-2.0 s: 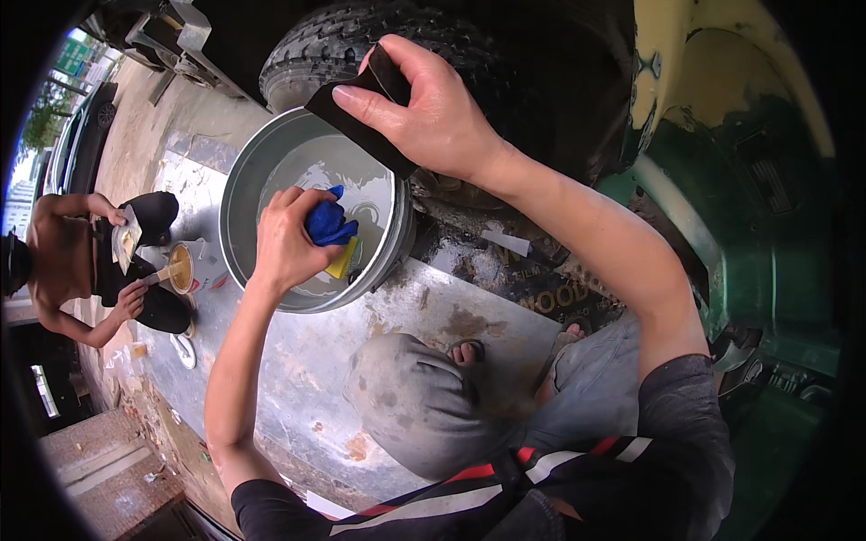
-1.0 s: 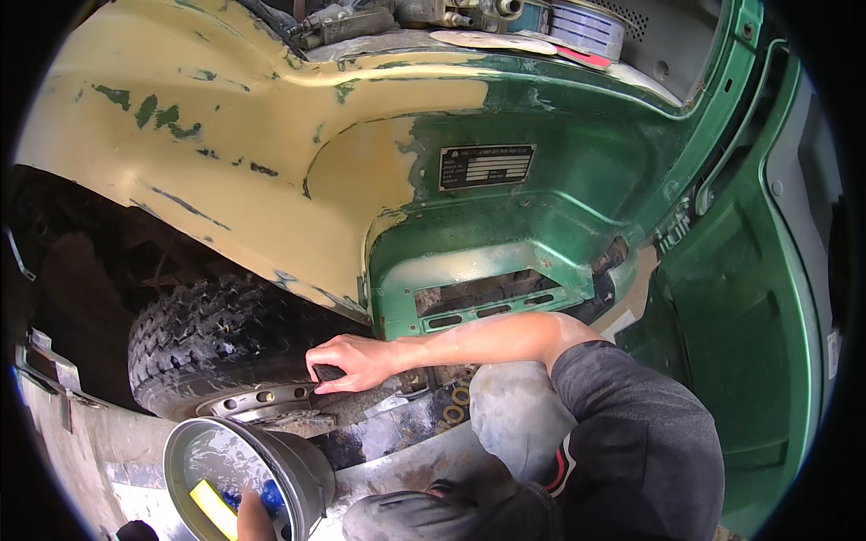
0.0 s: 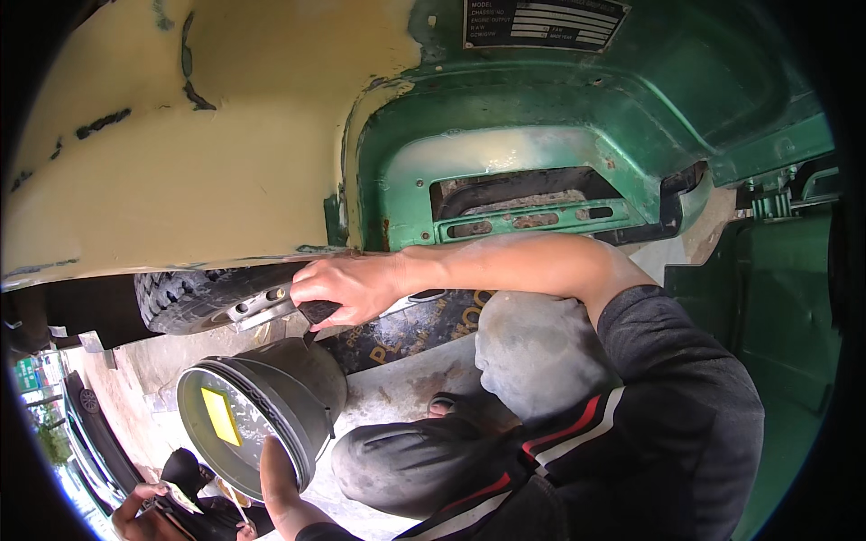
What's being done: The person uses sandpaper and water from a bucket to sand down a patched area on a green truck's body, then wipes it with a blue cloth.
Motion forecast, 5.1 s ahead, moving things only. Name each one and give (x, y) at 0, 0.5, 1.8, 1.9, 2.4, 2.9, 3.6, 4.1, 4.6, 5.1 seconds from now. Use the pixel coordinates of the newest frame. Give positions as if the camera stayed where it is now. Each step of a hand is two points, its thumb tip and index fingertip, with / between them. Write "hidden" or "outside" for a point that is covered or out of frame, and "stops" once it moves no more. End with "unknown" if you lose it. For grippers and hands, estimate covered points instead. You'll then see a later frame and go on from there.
dark folded sandpaper sheet: (318, 312) (400, 304) (385, 196) (387, 197) (432, 177) (370, 159) (371, 152) (366, 137) (363, 130) (354, 142)
left hand: (167, 458)/(150, 447) (210, 446)/(194, 437) (272, 433)/(263, 425) (271, 435)/(263, 427) (275, 424)/(269, 418) (249, 384)/(247, 376) (179, 376)/(171, 370) (215, 339)/(203, 333) stops
right hand: (319, 336)/(311, 307) (415, 326)/(402, 296) (384, 213)/(385, 187) (385, 215)/(384, 187) (407, 181)/(409, 152) (368, 110)/(364, 108) (371, 103)/(376, 107) (356, 103)/(370, 97) (355, 98)/(365, 95) (343, 105)/(355, 99)

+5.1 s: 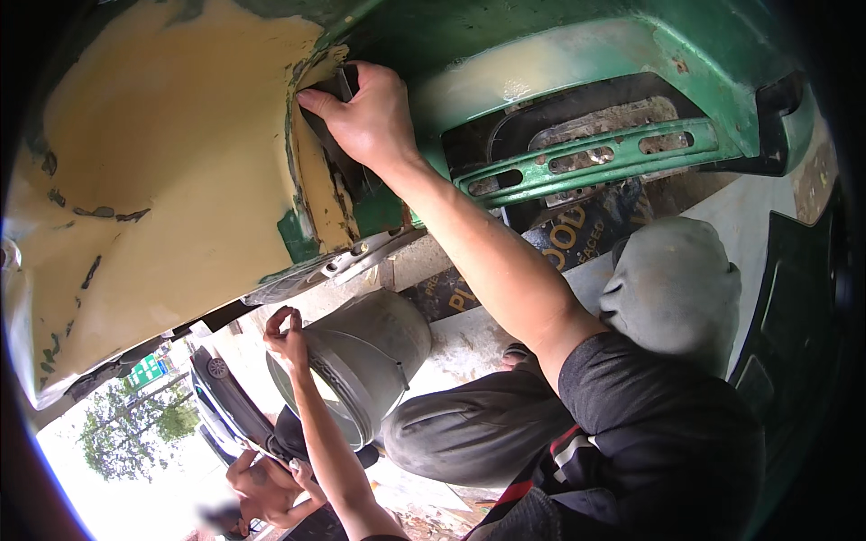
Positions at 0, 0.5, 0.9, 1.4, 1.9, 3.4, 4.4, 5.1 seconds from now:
dark folded sandpaper sheet: (333, 122) (341, 121) (343, 120) (346, 112) (348, 145) (338, 124) (363, 96) (366, 107)
left hand: (293, 312)/(290, 309) (298, 310)/(293, 309) (294, 310)/(292, 308) (286, 313)/(284, 312) (357, 230)/(344, 214) (349, 187)/(320, 141) (353, 156)/(326, 104) (359, 150)/(333, 102)
right hand: (302, 94)/(317, 79) (305, 95)/(314, 76) (310, 80)/(322, 70) (318, 71)/(336, 66) (326, 110)/(324, 99) (324, 127)/(325, 115) (340, 95)/(343, 85) (345, 100)/(343, 92)

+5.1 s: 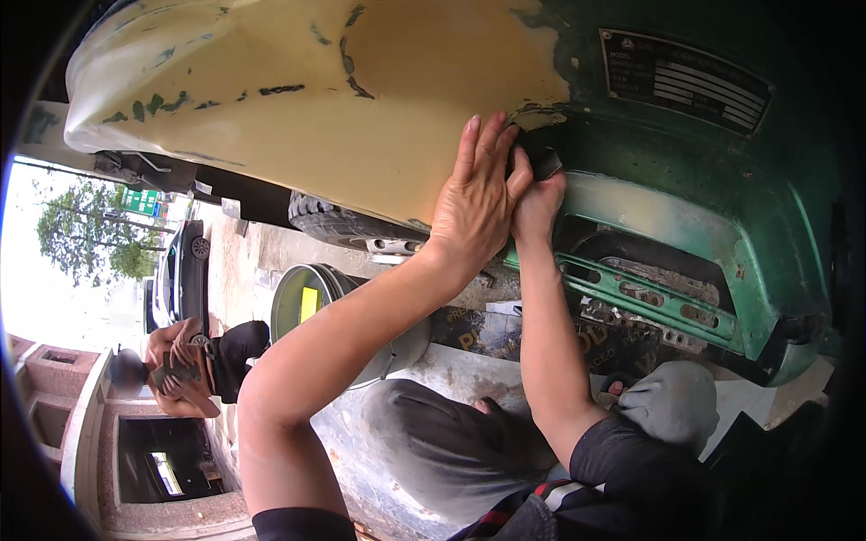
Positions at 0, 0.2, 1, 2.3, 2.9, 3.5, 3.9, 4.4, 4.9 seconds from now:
dark folded sandpaper sheet: (539, 160) (576, 145) (579, 143) (576, 146) (580, 147) (539, 145) (531, 148) (556, 146) (551, 140)
left hand: (515, 184)/(524, 139) (531, 177)/(547, 132) (568, 158)/(561, 101) (549, 173)/(554, 113) (537, 184)/(554, 121) (503, 202)/(530, 127) (488, 192)/(523, 123) (503, 195)/(533, 126) (499, 177)/(542, 119)
right hand: (527, 143)/(527, 135) (555, 127)/(559, 116) (554, 126)/(563, 110) (545, 123)/(543, 122) (550, 122)/(549, 113) (534, 130)/(532, 130) (525, 130)/(525, 132) (547, 124)/(544, 127) (555, 125)/(555, 127)

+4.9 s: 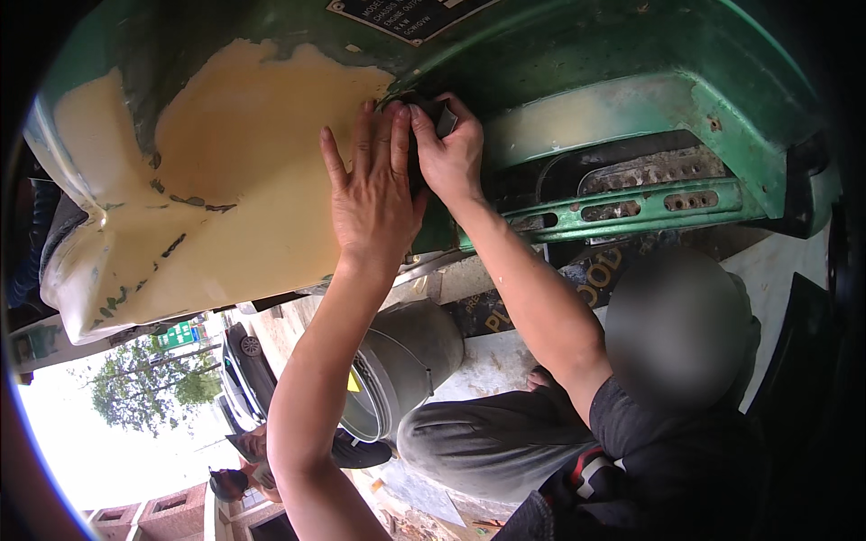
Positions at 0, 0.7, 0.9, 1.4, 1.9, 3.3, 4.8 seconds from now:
dark folded sandpaper sheet: (425, 119) (411, 131) (428, 121) (430, 127) (424, 130) (436, 126) (410, 131)
left hand: (408, 180)/(400, 108) (406, 192)/(387, 119) (409, 189)/(392, 116) (414, 190)/(404, 115) (422, 194)/(407, 121) (425, 188)/(404, 121) (383, 176)/(384, 108)
right hand: (414, 105)/(419, 106) (401, 121)/(407, 121) (408, 111)/(416, 114) (416, 116)/(420, 115) (414, 116)/(417, 117) (417, 112)/(420, 113) (402, 110)/(402, 106)

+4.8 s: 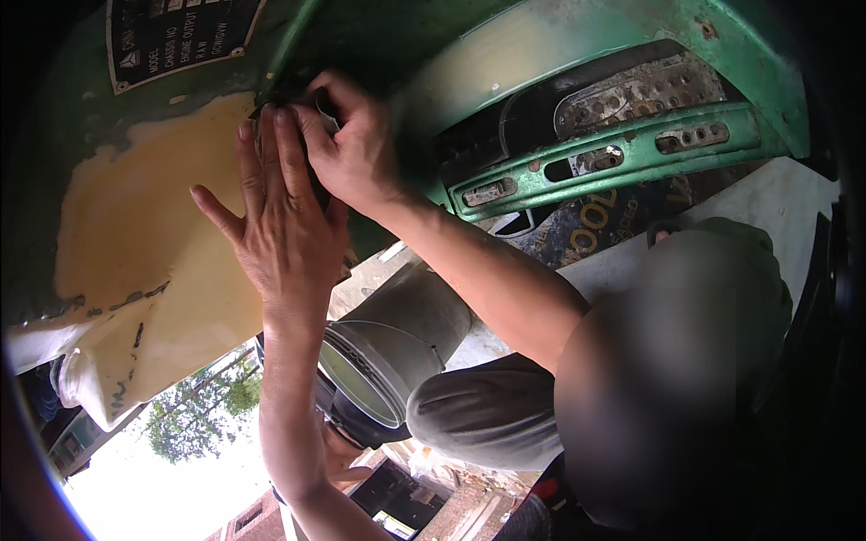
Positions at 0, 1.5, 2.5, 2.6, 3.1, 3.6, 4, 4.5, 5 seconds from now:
dark folded sandpaper sheet: (317, 124) (293, 225) (369, 316) (367, 312) (329, 348) (332, 358) (322, 199) (380, 154) (425, 124)
blue cloth: hidden (369, 366) (383, 348) (361, 366) (276, 408) (218, 267) (251, 140) (258, 191) (249, 156)
left hand: (312, 178)/(276, 114) (362, 384)/(359, 378) (367, 357)/(367, 351) (342, 377)/(339, 368) (215, 452)/(215, 445) (151, 353)/(140, 334) (160, 197)/(128, 176) (230, 215)/(117, 209) (182, 197)/(176, 168)
right hand: (295, 109)/(294, 103) (258, 234)/(252, 207) (344, 315)/(341, 303) (345, 309)/(336, 300) (322, 349)/(293, 340) (296, 353)/(276, 322) (159, 156)/(165, 181) (135, 187)/(132, 170) (392, 93)/(377, 75)

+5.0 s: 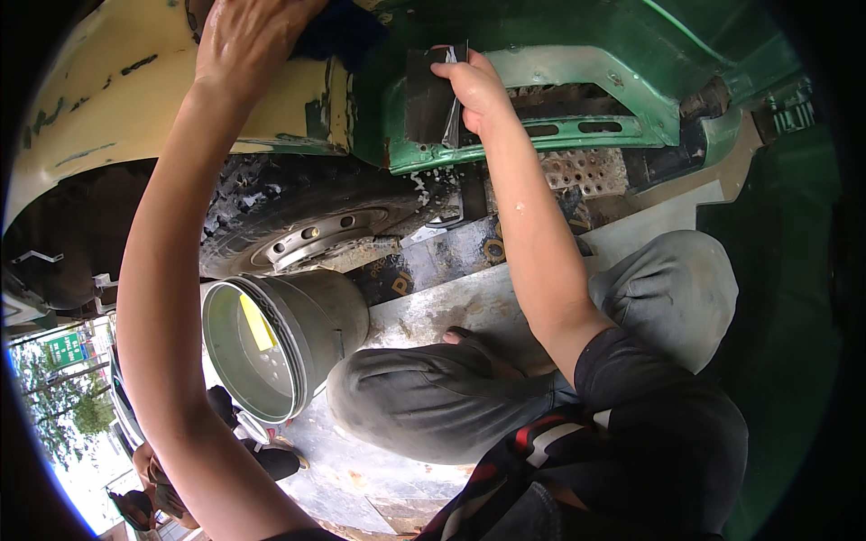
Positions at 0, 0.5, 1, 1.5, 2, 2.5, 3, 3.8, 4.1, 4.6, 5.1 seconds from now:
dark folded sandpaper sheet: (433, 95) (416, 117) (405, 93) (405, 12) (403, 10) (437, 0) outside (435, 1) (410, 5) (402, 4) (388, 5)
blue cloth: (338, 32) (308, 46) (288, 10) (284, 95) (493, 100) (519, 106) (512, 101) (522, 104) (520, 103) (518, 104) (511, 97)
left hand: (294, 9)/outside (314, 69)/(322, 24) (299, 8)/outside (367, 63)/(366, 56) (472, 83)/(465, 84) (486, 80)/(482, 83) (472, 81)/(472, 79) (481, 80)/(485, 83) (489, 79)/(488, 81) (490, 80)/(490, 84) (484, 78)/(484, 79)
right hand: (428, 64)/(421, 52) (409, 81)/(414, 74) (394, 63)/(407, 60) (414, 2)/outside outside (410, 8)/outside outside (418, 4)/outside (406, 5)/(409, 1) (401, 6)/outside (390, 11)/outside

